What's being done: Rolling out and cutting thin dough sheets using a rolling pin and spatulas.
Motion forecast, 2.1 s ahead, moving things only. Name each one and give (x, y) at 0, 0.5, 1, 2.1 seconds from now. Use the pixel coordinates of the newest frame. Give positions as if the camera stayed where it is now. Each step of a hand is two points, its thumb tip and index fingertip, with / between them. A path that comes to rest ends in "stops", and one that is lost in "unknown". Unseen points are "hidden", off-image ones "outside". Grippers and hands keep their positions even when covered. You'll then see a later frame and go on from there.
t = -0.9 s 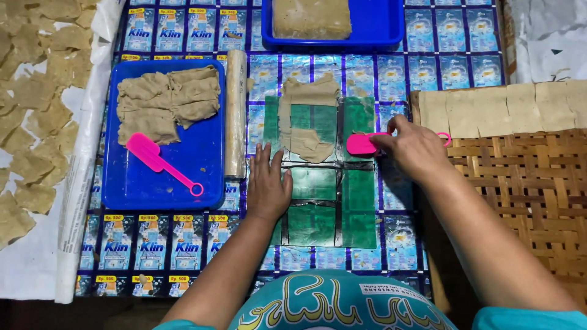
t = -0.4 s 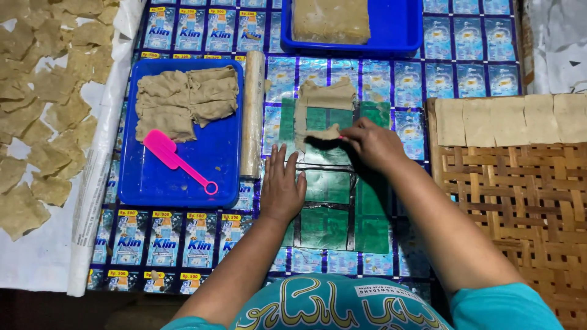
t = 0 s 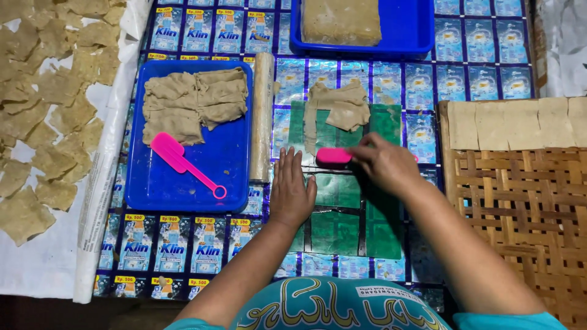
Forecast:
pink plastic spatula: (342, 156) (333, 116) (361, 126) (367, 82)
left hand: (313, 178)/(301, 153) (310, 178)/(299, 151) (310, 175)/(301, 152) (315, 81)/(313, 82)
right hand: (357, 161)/(351, 154) (344, 127)/(343, 124) (367, 158)/(365, 134) (385, 91)/(383, 90)

